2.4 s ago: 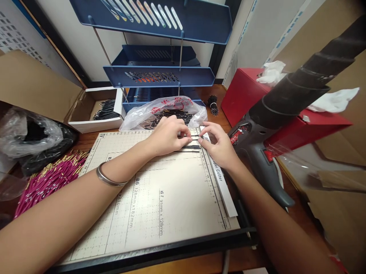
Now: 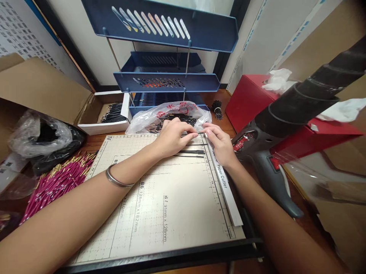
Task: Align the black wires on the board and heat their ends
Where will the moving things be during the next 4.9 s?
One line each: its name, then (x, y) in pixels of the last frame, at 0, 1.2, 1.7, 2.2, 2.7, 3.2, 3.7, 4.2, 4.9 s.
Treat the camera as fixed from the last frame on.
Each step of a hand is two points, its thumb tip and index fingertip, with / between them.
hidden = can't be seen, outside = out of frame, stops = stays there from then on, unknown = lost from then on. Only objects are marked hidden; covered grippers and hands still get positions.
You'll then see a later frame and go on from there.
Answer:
black wire: (197, 133) (199, 135) (198, 136) (198, 134) (195, 139) (199, 139) (199, 138) (199, 138) (196, 142)
left hand: (196, 135)/(196, 137) (197, 136)/(197, 140) (198, 135)/(199, 139) (196, 130)/(197, 134) (192, 135)/(194, 137) (197, 138)/(195, 140) (199, 142)/(196, 141) (197, 142)/(194, 144) (191, 140)/(192, 143)
right hand: (205, 128)/(201, 134) (200, 133)/(202, 139) (200, 134)/(203, 139) (201, 133)/(204, 138) (202, 136)/(204, 128) stops

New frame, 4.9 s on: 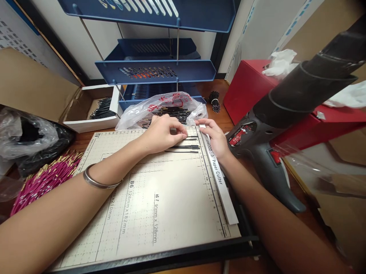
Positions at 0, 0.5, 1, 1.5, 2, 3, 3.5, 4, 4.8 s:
small bunch of black wires: (184, 150) (187, 142) (186, 142) (188, 141) (190, 142) (195, 143) (194, 146) (192, 152) (190, 153)
left hand: (185, 134)/(186, 138) (192, 147)/(188, 141) (210, 165)/(192, 140) (220, 168)/(200, 137) (208, 148)/(204, 132) (190, 137)/(190, 140) (190, 141)/(189, 144) (187, 145)/(187, 150) (189, 144)/(188, 148)

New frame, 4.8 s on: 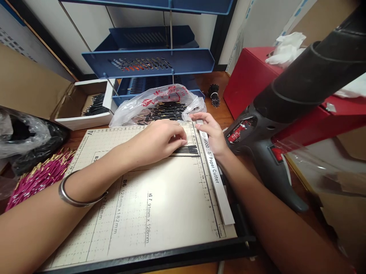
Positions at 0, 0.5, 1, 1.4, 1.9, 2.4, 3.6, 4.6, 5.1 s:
black wire: hidden (189, 145) (186, 135) (184, 131) (184, 131) (183, 127) (185, 127) stops
left hand: (184, 141)/(184, 145) (184, 143)/(183, 145) (183, 133)/(180, 136) (183, 130)/(180, 133) (184, 130)/(180, 133) (182, 126)/(179, 129) (184, 127)/(181, 129) (188, 144)/(188, 148) (188, 144)/(188, 149)

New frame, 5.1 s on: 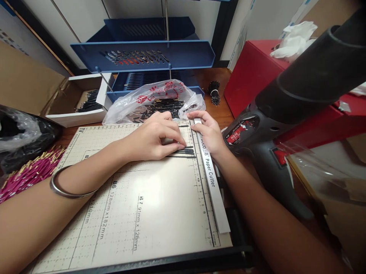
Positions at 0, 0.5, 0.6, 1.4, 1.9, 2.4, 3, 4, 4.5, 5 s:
black wire: (186, 147) (184, 138) (183, 138) (184, 132) (183, 132) (182, 132) (183, 131) stops
left hand: (184, 145)/(184, 149) (183, 137)/(180, 141) (182, 136)/(180, 139) (182, 131)/(179, 133) (179, 131)/(178, 134) (179, 130)/(178, 133) (181, 130)/(178, 133) (178, 128)/(176, 132) stops

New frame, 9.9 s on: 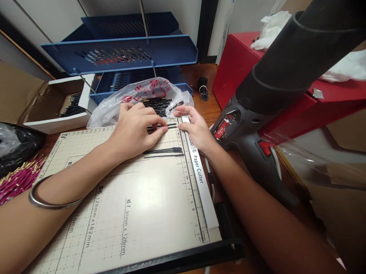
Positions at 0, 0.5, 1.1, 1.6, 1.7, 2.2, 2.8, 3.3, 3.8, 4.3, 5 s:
black wire: hidden hidden (174, 147) (173, 143) (171, 139) (169, 136) (165, 139) (171, 136) stops
left hand: (168, 127)/(165, 129) (167, 126)/(164, 129) (170, 145)/(168, 147) (170, 142)/(167, 146) (169, 139)/(166, 143) (167, 136)/(166, 140) (162, 123)/(163, 130) (170, 138)/(166, 139) (165, 133)/(164, 137) stops
right hand: (178, 127)/(177, 110) (179, 127)/(176, 110) (179, 127)/(177, 111) (179, 127)/(177, 111) (178, 129)/(178, 110) (172, 134)/(175, 108) (174, 136)/(174, 109) (180, 130)/(176, 111) (178, 133)/(176, 109) stops

